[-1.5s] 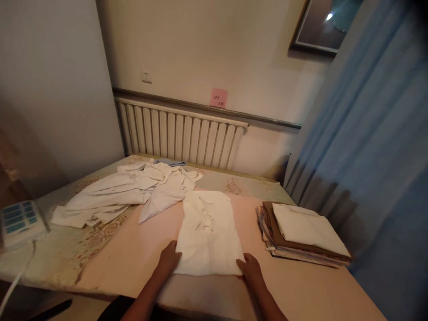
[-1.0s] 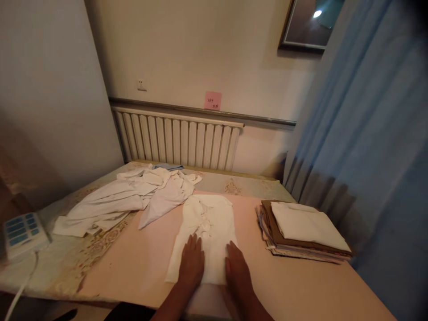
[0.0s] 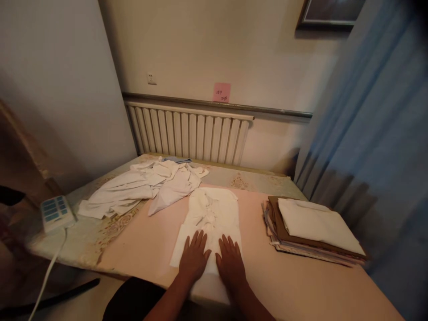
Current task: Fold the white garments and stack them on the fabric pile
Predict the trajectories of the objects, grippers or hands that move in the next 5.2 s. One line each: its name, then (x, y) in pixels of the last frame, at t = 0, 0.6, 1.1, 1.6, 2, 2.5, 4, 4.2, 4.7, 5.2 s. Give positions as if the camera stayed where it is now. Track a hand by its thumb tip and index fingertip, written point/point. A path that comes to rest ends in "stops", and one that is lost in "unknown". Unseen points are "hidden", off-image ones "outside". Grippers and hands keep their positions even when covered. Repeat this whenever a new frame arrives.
left hand: (208, 250)/(207, 235) (195, 251)/(196, 236) (192, 252)/(192, 237) stops
right hand: (218, 254)/(219, 240) (223, 257)/(224, 242) (226, 259)/(227, 244) stops

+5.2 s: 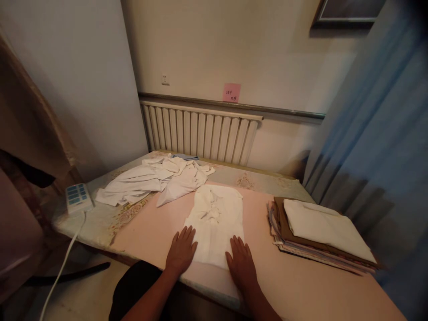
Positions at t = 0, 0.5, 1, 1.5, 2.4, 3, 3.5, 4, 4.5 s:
white garment with ruffled front: (215, 226) (215, 226) (215, 227) (215, 227) (225, 243) (224, 240) (224, 232) (222, 227) (221, 228)
left hand: (195, 242)/(196, 230) (195, 242)/(196, 230) (195, 242)/(196, 230) (195, 243)/(195, 230) (192, 252)/(192, 241) (192, 255)/(192, 243) (199, 219)/(199, 217) (206, 205)/(207, 210) (203, 208)/(202, 210)
right hand: (228, 253)/(230, 240) (233, 251)/(237, 239) (242, 244)/(240, 249) (240, 248)/(240, 253) (257, 268)/(256, 271) (230, 262)/(225, 248) (226, 263)/(224, 246) stops

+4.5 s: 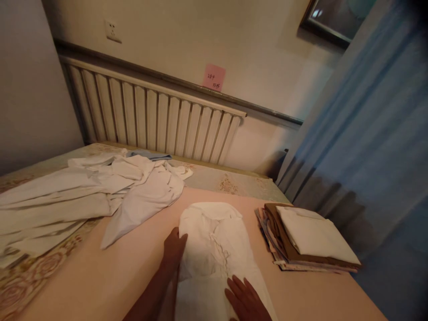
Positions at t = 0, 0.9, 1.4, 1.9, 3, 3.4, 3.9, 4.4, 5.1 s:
white garment with ruffled front: (217, 263) (212, 255) (216, 255) (214, 257) stops
right hand: (230, 318)/(224, 292) (205, 225)/(204, 221) (188, 256)/(185, 254) (203, 237)/(197, 236) (211, 207)/(208, 206) (195, 213)/(194, 218) (201, 230)/(203, 227) (199, 222)/(195, 223) (190, 232)/(192, 235)

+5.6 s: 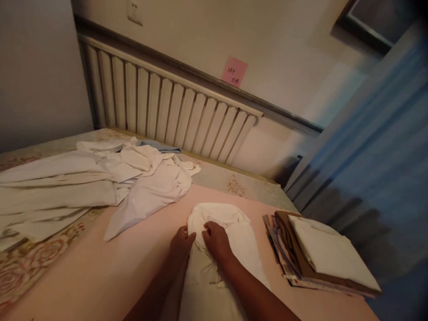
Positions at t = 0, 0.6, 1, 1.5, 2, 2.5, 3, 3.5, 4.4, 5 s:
white garment with ruffled front: (220, 264) (221, 266) (221, 265) (221, 266) (222, 268) (220, 270) (220, 270) (220, 270) (221, 275) (221, 275)
left hand: (193, 233)/(190, 228) (189, 230)/(184, 225) (188, 230)/(184, 225) (188, 230)/(184, 225) (188, 230)/(185, 225) (188, 232)/(186, 226) (189, 242)/(188, 233) (188, 245)/(190, 234) stops
right hand: (207, 232)/(204, 229) (228, 246)/(218, 234) (231, 246)/(224, 245) (228, 250)/(218, 243) (224, 258)/(215, 250) (224, 257)/(216, 251) (224, 257)/(216, 252) stops

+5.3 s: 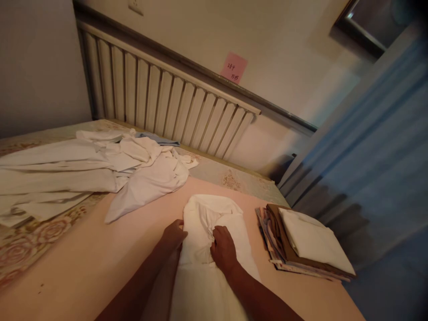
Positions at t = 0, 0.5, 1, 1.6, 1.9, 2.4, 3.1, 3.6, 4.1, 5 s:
right hand: (218, 244)/(211, 240) (218, 245)/(212, 241) (218, 244)/(212, 241) (218, 245)/(212, 241) (218, 245)/(212, 241) (218, 244)/(211, 241) (218, 244)/(211, 241) (218, 244)/(211, 240) (218, 243)/(211, 240) (220, 212)/(217, 214)

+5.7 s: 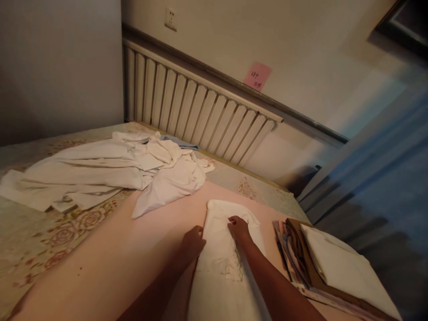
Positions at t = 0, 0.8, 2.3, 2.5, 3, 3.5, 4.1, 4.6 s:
white garment with ruffled front: (229, 262) (231, 251) outside outside (245, 318) outside (240, 316) (243, 317)
left hand: (201, 241)/(204, 231) (210, 228)/(210, 223) outside outside outside outside (212, 304)/(210, 311) (214, 314)/(212, 301)
right hand: (231, 224)/(228, 220) (249, 212)/(248, 213) outside outside outside outside (276, 305)/(278, 313) (277, 297)/(275, 306)

